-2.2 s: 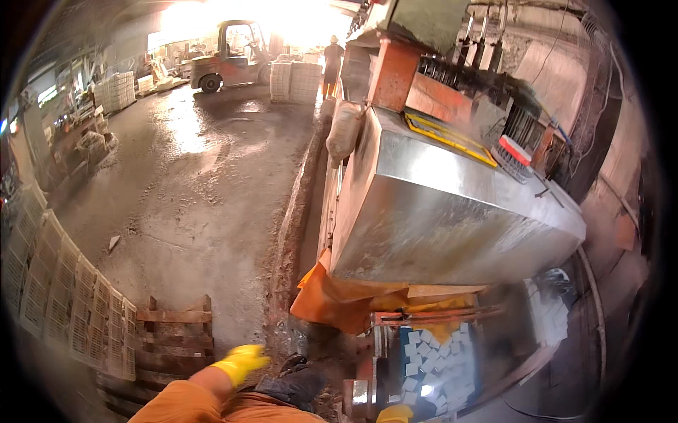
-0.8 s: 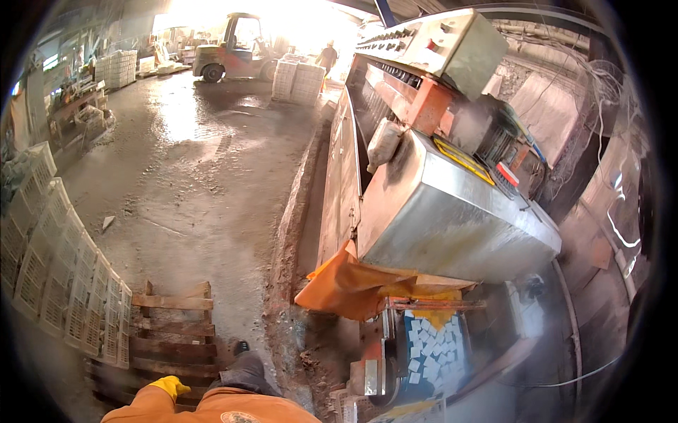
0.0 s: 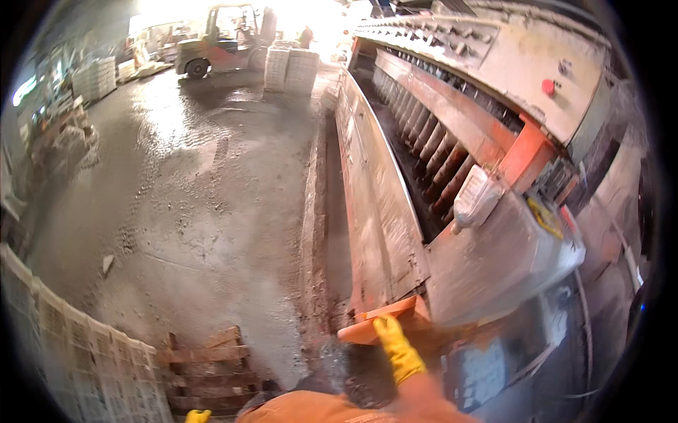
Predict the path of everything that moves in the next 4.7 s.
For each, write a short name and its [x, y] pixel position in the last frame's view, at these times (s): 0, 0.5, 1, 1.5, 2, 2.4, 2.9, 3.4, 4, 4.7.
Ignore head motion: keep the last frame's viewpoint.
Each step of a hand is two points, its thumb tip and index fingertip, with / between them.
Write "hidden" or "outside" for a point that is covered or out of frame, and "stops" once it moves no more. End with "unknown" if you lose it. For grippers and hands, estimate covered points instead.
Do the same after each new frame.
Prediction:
left hand: [215, 410]/[212, 409] [209, 337]/[210, 330] [231, 264]/[229, 263] [247, 206]/[243, 210] [265, 168]/[261, 172] [289, 153]/[287, 155] [379, 123]/[385, 119] [384, 132]/[390, 134] [391, 134]/[396, 136] [397, 137]/[401, 140]
right hand: [376, 323]/[378, 316] [412, 222]/[427, 216] [396, 196]/[411, 195] [409, 197]/[415, 202] [421, 211]/[418, 222] [418, 212]/[415, 223] [415, 180]/[412, 189] [418, 187]/[415, 195] [425, 190]/[423, 198] [433, 190]/[433, 197]

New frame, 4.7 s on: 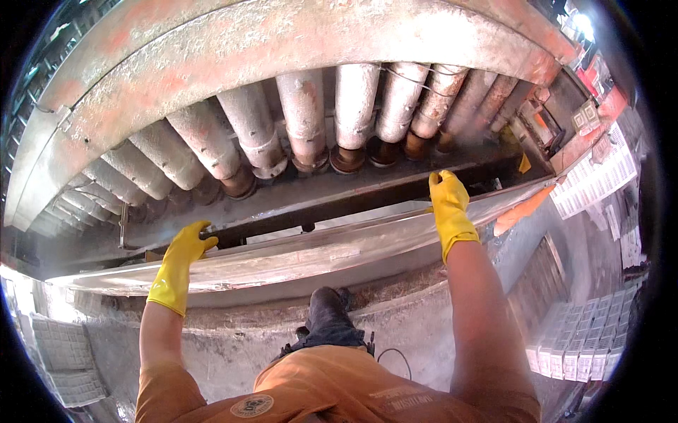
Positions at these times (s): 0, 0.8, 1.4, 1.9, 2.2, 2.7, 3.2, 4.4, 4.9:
left hand: [215, 242]/[207, 225] [291, 218]/[293, 195] [309, 226]/[309, 200] [304, 219]/[287, 201] [319, 228]/[305, 206] [321, 220]/[315, 197] [326, 231]/[324, 209] [316, 185]/[316, 171] [312, 195]/[317, 175]
right hand: [433, 173]/[441, 175] [440, 192]/[446, 195] [445, 211]/[449, 214] [449, 229]/[454, 230] [453, 237]/[457, 237] [454, 245]/[460, 244] [453, 246]/[460, 244] [442, 217]/[448, 218] [435, 193]/[442, 195]

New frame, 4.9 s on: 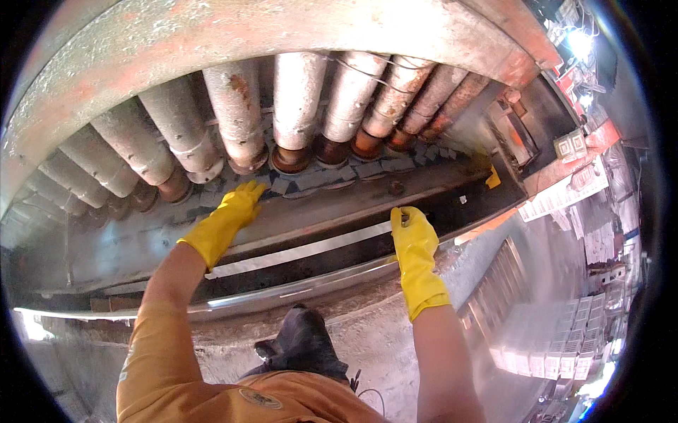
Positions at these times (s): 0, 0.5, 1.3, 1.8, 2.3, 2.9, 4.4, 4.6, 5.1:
left hand: [256, 210]/[263, 187] [164, 254]/[162, 226] [155, 252]/[150, 229] [222, 223]/[223, 202] [249, 226]/[244, 201] [235, 252]/[228, 224] [206, 262]/[191, 236] [193, 271]/[182, 245] [166, 356]/[141, 338]
right hand: [395, 210]/[403, 212] [392, 193]/[402, 196] [392, 186]/[402, 189] [399, 209]/[407, 210] [405, 231]/[412, 230] [410, 242]/[416, 241] [416, 250]/[422, 249] [415, 240]/[421, 239] [420, 220]/[423, 220]

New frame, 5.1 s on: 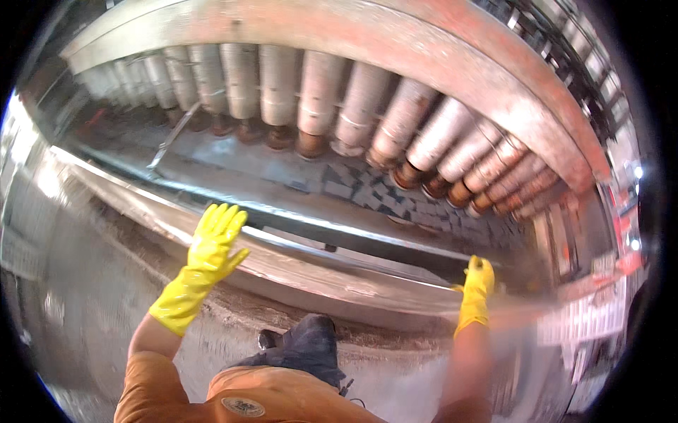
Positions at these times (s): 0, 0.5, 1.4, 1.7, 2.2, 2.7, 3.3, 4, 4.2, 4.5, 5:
left hand: [243, 246]/[242, 216] [197, 383]/[191, 387] [189, 405]/[188, 406] outside [139, 393]/[139, 390] [94, 348]/[96, 350] [60, 245]/[61, 244] [100, 145]/[106, 134] [110, 148]/[116, 136] [111, 153]/[116, 139] [89, 144]/[95, 133]
right hand: [473, 254]/[474, 258] [488, 234]/[491, 237] [373, 208]/[386, 197] [249, 204]/[263, 170] [142, 174]/[150, 153] [92, 167]/[103, 155] [87, 162]/[100, 162] [100, 166]/[102, 170] [98, 170]/[102, 170] [98, 170]/[102, 169] [99, 163]/[103, 165]

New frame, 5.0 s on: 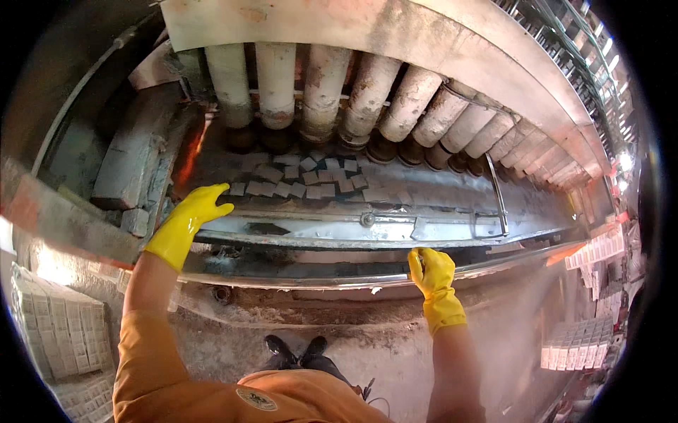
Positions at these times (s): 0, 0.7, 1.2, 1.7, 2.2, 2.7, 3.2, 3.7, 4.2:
left hand: [229, 210]/[225, 184] [183, 226]/[168, 219] [175, 209]/[160, 206] [179, 183]/[167, 185] [178, 186]/[164, 187] [177, 202]/[163, 201] [174, 214]/[161, 211] [174, 227]/[162, 223] [176, 236]/[165, 232]
right hand: [411, 254]/[416, 253] [402, 241]/[409, 233] [441, 207]/[450, 206] [444, 195]/[457, 194] [442, 197]/[454, 194] [444, 208]/[456, 207] [445, 220]/[455, 218] [445, 233]/[456, 229] [444, 240]/[458, 236]

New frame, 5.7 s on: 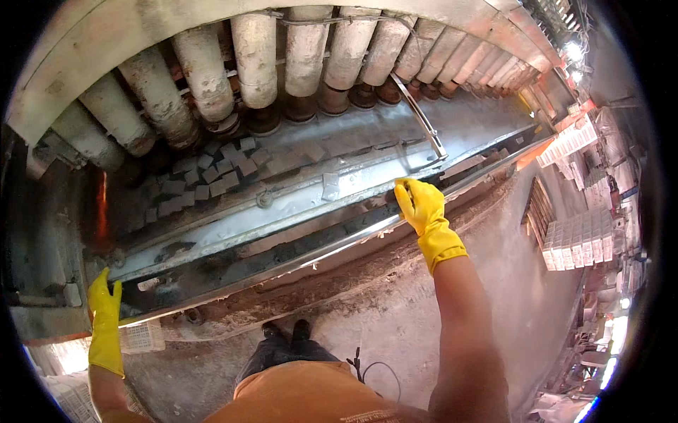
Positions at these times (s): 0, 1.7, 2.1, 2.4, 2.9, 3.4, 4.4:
small square grey stone tile pieces: [331, 186] [219, 161] [180, 162] [190, 183] [227, 180] hidden hidden
left hand: [118, 283]/[108, 270] [212, 159]/[214, 151] [176, 164]/[181, 158] [190, 178]/[190, 184] [230, 177]/[221, 174] [265, 179]/[259, 178] [261, 195]/[260, 189]
right hand: [397, 187]/[398, 184] [377, 140]/[383, 144] [391, 127]/[398, 134] [400, 142]/[409, 146] [406, 160]/[408, 166] [415, 170]/[414, 175] [428, 204]/[427, 205]

